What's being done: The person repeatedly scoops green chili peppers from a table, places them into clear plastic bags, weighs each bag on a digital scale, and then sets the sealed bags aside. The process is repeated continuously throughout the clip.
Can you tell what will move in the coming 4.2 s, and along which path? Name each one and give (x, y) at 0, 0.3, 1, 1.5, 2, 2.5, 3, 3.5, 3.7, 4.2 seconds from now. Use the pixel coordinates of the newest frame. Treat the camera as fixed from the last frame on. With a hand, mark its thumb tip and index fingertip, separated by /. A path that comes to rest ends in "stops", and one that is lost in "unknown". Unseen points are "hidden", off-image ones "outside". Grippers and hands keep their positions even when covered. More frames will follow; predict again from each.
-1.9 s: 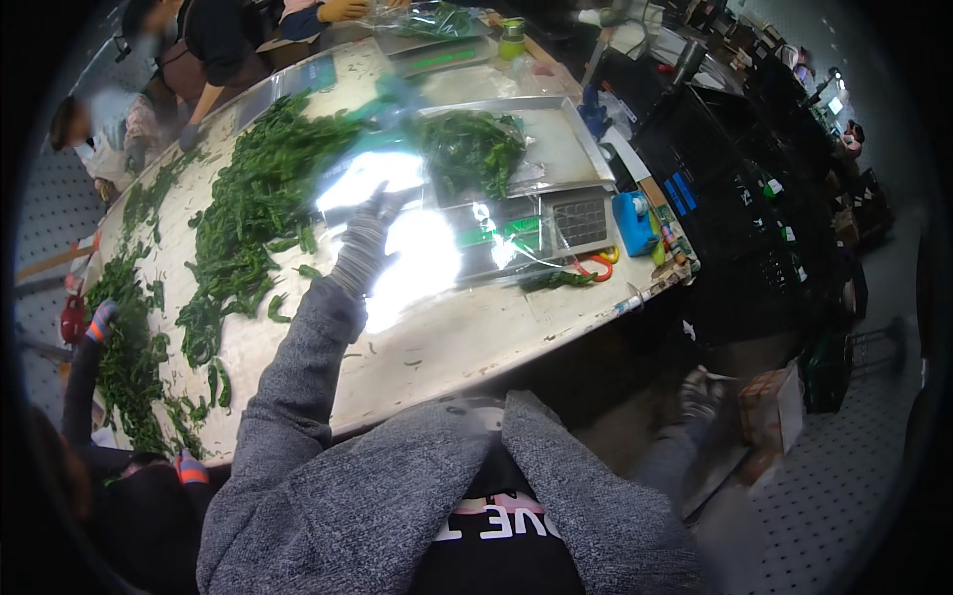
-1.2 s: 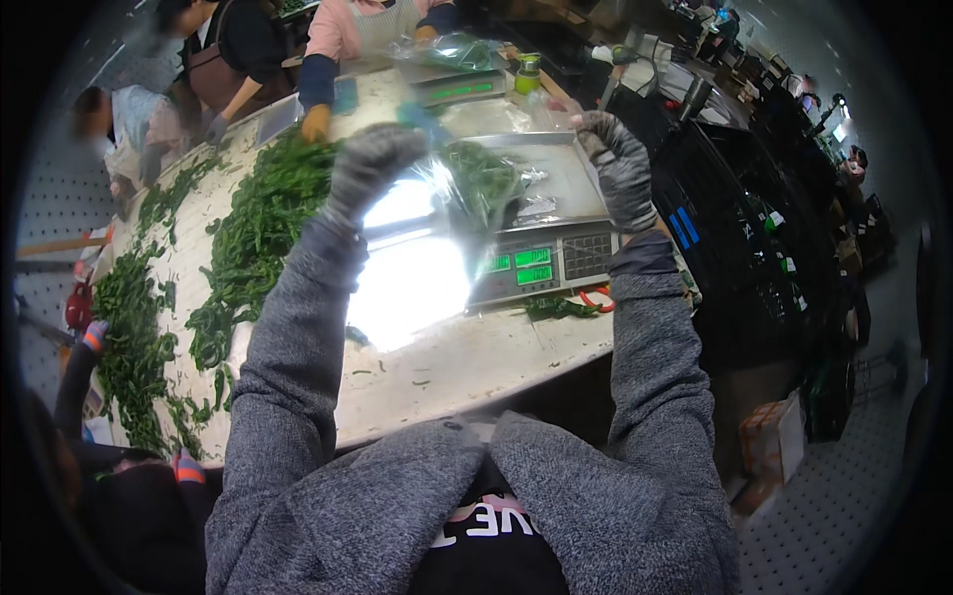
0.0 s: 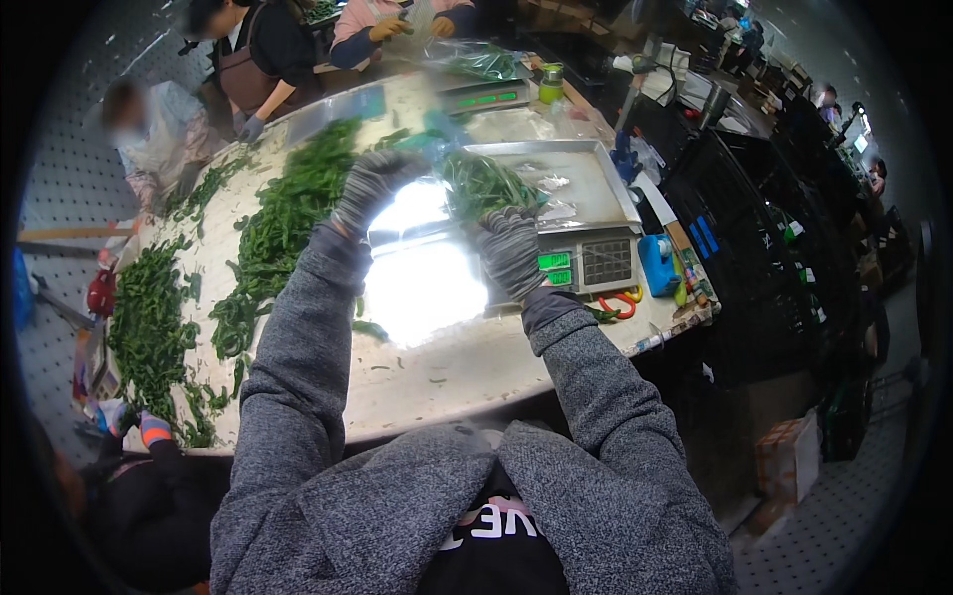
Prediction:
clear plastic bag of green peppers: (482, 186) (483, 184) (493, 207) (526, 176) (533, 152) (522, 225) (522, 221) (530, 216) (523, 221) (522, 218)
left hand: (420, 168)/(427, 164) (418, 170)/(425, 166) (403, 243)/(405, 216) (400, 92)/(412, 86) (441, 69)/(449, 72) (456, 215)/(462, 207) (467, 212)/(460, 203) (516, 215)/(517, 185) (494, 213)/(492, 190) (463, 234)/(464, 223)
right hand: (476, 241)/(477, 229) (477, 230)/(481, 221) (539, 278)/(535, 258) (633, 100)/(615, 93) (636, 92)/(621, 101) (596, 235)/(591, 244) (577, 220)/(578, 222) (546, 196)/(565, 171) (554, 218)/(557, 205) (575, 250)/(579, 237)

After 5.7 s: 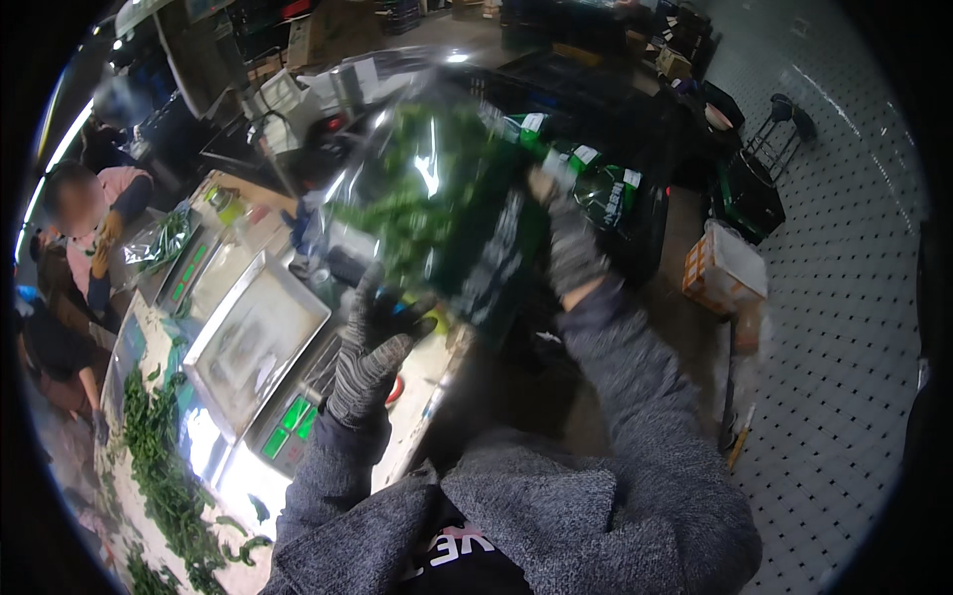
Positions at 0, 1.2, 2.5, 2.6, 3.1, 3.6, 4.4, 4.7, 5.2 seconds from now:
clear plastic bag of green peppers: (435, 201) (447, 148) hidden hidden hidden hidden hidden hidden hidden
left hand: (405, 349)/(385, 280) (393, 397)/(384, 378) (272, 503)/(262, 495) (270, 506)/(260, 497) (298, 525)/(291, 521) (299, 529)/(297, 523) (301, 529)/(298, 526) (269, 541)/(248, 529) (266, 555)/(264, 548)
right hand: (532, 179)/(516, 169) (456, 160)/(442, 134) (295, 475)/(289, 465) (294, 475)/(288, 466) (302, 467)/(291, 453) (276, 458)/(277, 454) (226, 473)/(221, 464) (277, 523)/(271, 521) (307, 528)/(296, 516)

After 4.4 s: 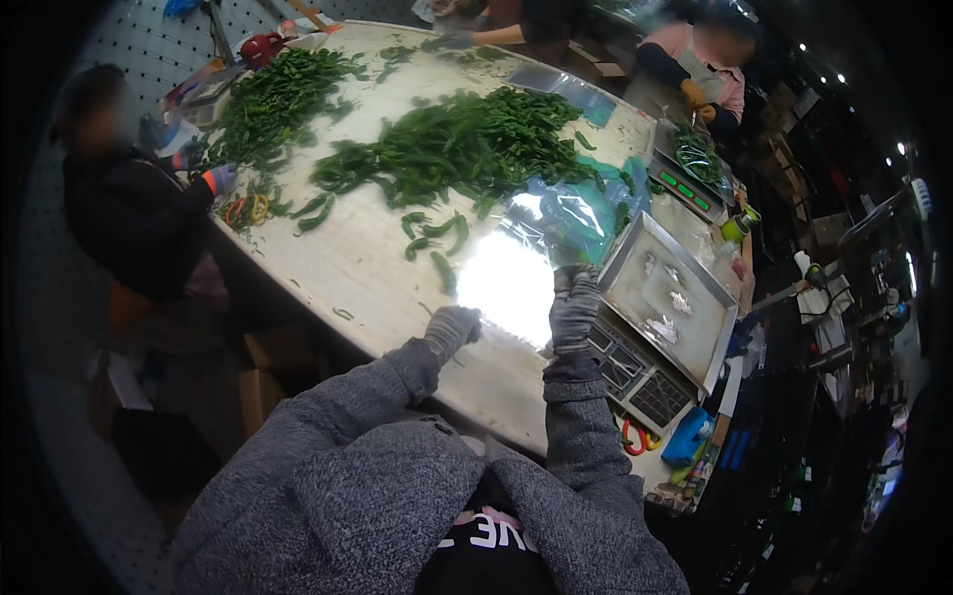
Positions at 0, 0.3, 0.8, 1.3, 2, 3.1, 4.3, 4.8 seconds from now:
clear plastic bag with teal label: (533, 260) (536, 256) (519, 262) (409, 173) (309, 237) (315, 230) (321, 219) (322, 216)
small handful of green peppers: hidden hidden hidden hidden (429, 234) (443, 231) (445, 263) (423, 222)
left hand: (474, 332)/(476, 328) (503, 328)/(519, 304) (465, 306)/(471, 301) (383, 316)/(407, 293) (326, 279)/(330, 241) (338, 278)/(348, 244) (354, 264)/(362, 222) (354, 264)/(364, 224)
right hand: (564, 272)/(572, 266) (494, 316)/(495, 308) (483, 345)/(491, 329) (394, 227)/(416, 197) (439, 231)/(445, 213) (444, 230)/(449, 218) (441, 274)/(455, 253) (415, 234)/(411, 223)

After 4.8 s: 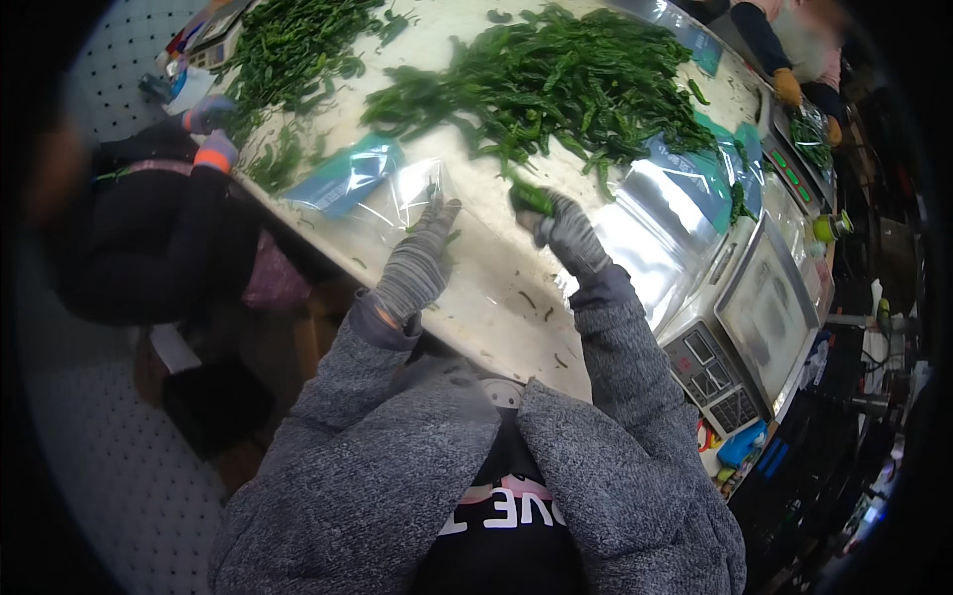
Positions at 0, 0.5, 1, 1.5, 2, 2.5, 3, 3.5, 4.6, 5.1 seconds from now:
clear plastic bag with teal label: (390, 190) (435, 187) (449, 178) (446, 174) (441, 180) (440, 184) (446, 181) stops
small handful of green peppers: (530, 199) (459, 186) hidden hidden hidden hidden hidden hidden hidden hidden
handful of green peppers: hidden hidden (633, 114) (587, 109) (605, 126) (559, 252) (534, 248) hidden hidden hidden
handful of green peppers: hidden hidden hidden hidden hidden hidden hidden hidden (583, 133) (636, 152)
left hand: (439, 253)/(451, 201) (420, 232)/(434, 164) (464, 236)/(468, 185) (470, 247)/(477, 199) (473, 255)/(484, 210) (487, 234)/(486, 171) (483, 266)/(508, 207) (463, 223)/(468, 148) (442, 233)/(452, 170) (485, 224)/(490, 168)
right hand: (521, 218)/(511, 196) (459, 194)/(467, 156) (599, 128)/(641, 103) (562, 133)/(606, 103) (587, 136)/(608, 123) (558, 281)/(554, 236) (498, 231)/(492, 221) (585, 116)/(580, 122) (567, 160)/(589, 117) (638, 150)/(621, 122)

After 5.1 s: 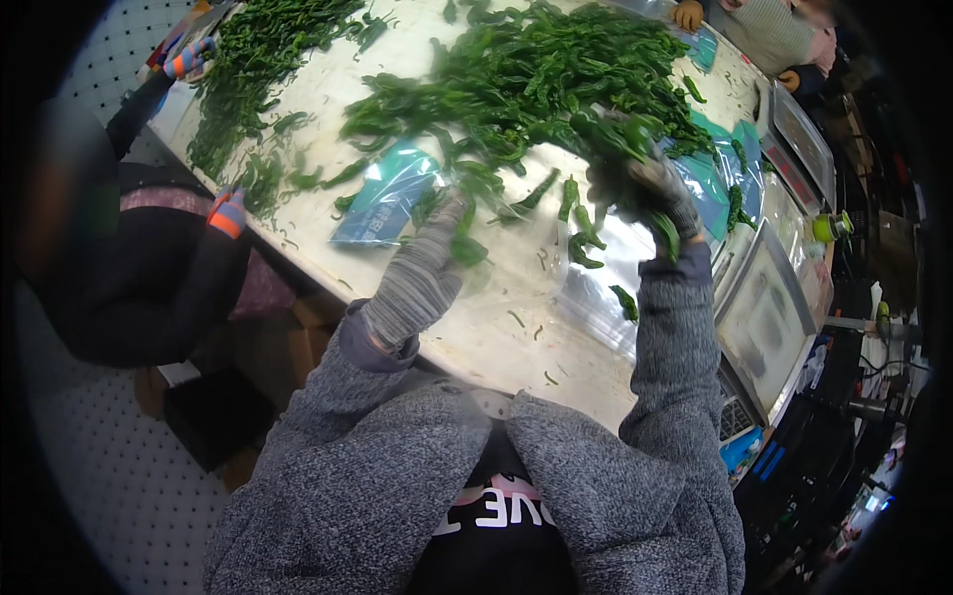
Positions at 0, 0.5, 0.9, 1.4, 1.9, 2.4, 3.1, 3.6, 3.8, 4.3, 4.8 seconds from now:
clear plastic bag with teal label: (426, 211) (431, 215) (428, 217) (433, 218) (422, 228) (416, 239) (416, 253) (423, 259) (421, 264) (406, 260) (394, 250)
handful of green peppers: (622, 167) (492, 250) (436, 219) hidden hidden hidden hidden hidden hidden hidden hidden
small handful of green peppers: hidden (578, 212) (578, 212) (578, 212) (535, 177) (530, 228) (423, 297) hidden hidden hidden hidden
curved green pepper: hidden hidden (529, 327) (529, 327) (529, 327) (529, 327) (529, 327) (529, 332) (529, 333) (586, 280) hidden
left hand: (462, 255)/(465, 196) (481, 262)/(484, 196) (413, 236)/(407, 157) (414, 246)/(416, 175) (401, 263)/(413, 191) (414, 273)/(419, 198) (429, 261)/(417, 197) (423, 274)/(425, 203) (434, 286)/(421, 213) (415, 293)/(424, 230) (402, 287)/(396, 218)
right hand: (625, 167)/(607, 133) (479, 271)/(466, 216) (408, 186)/(422, 162) (572, 256)/(589, 218) (506, 186)/(560, 152) (546, 239)/(553, 191) (417, 222)/(404, 186) (520, 317)/(524, 297) (524, 330)/(541, 321) (600, 281)/(592, 256) (517, 164)/(519, 156)

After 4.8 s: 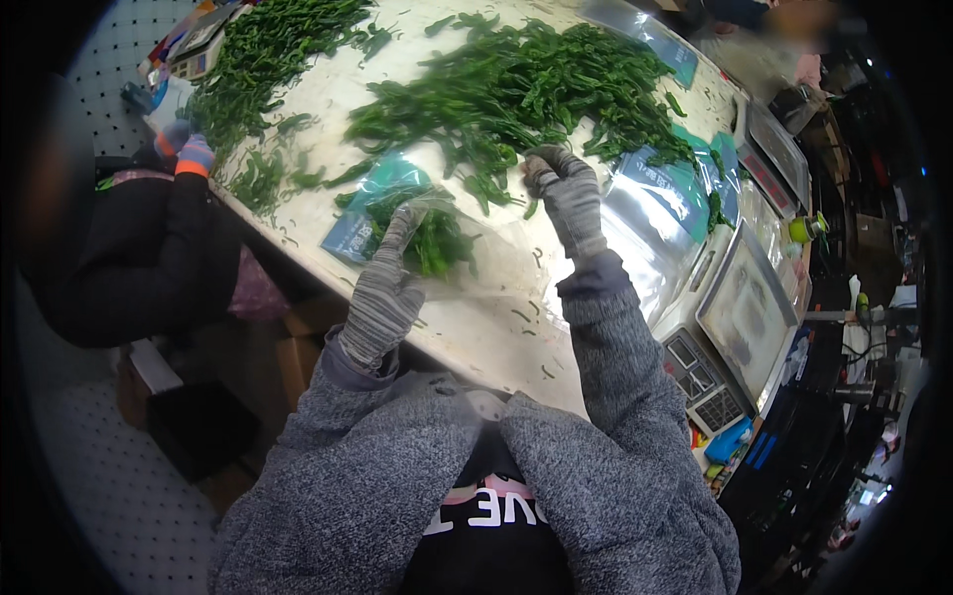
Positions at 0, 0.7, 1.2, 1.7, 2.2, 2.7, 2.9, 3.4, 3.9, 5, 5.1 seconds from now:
clear plastic bag with teal label: (417, 229) (409, 222) (408, 231) (530, 265) (813, 309) (776, 370) (769, 364) (756, 346) (758, 356) stops
left hand: (413, 274)/(413, 205) (419, 271)/(416, 201) (393, 258)/(391, 192) (479, 166)/(520, 100) (876, 254)/(896, 260) (727, 343)/(738, 363) (729, 275)/(741, 259) (685, 330)/(677, 322) (684, 369)/(663, 362) (682, 342)/(666, 348) (680, 348)/(666, 350)
right hand: (520, 164)/(520, 158) (523, 191)/(525, 174) (458, 228)/(476, 169) (653, 243)/(625, 231) (841, 386)/(835, 372) (696, 446)/(682, 442) (702, 446)/(693, 443) (703, 420)/(725, 420) (699, 442)/(707, 440) (611, 566)/(612, 561) (601, 563)/(601, 557)

